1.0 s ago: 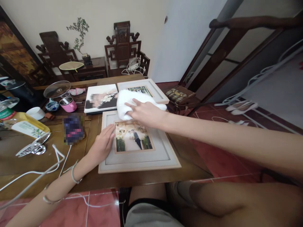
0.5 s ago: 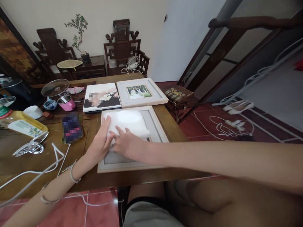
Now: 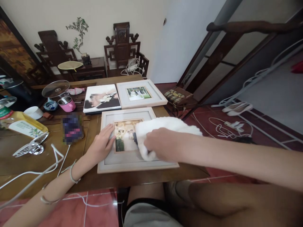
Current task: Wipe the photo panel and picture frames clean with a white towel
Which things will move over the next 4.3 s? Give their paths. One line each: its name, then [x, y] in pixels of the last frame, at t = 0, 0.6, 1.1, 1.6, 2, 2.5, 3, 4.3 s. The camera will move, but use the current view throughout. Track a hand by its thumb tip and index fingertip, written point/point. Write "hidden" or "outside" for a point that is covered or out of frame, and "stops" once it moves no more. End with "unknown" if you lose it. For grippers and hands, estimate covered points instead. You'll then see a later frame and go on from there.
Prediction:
white towel: [161, 134] [135, 131] [163, 116] [160, 141] [160, 122] [171, 138] [156, 119] [144, 124]
right hand: [157, 151]/[152, 154] [137, 154]/[128, 152] [158, 128]/[154, 131] [160, 165]/[156, 169] [161, 134]/[154, 137] [182, 154]/[179, 161] [151, 128]/[142, 127] [145, 148]/[129, 143]

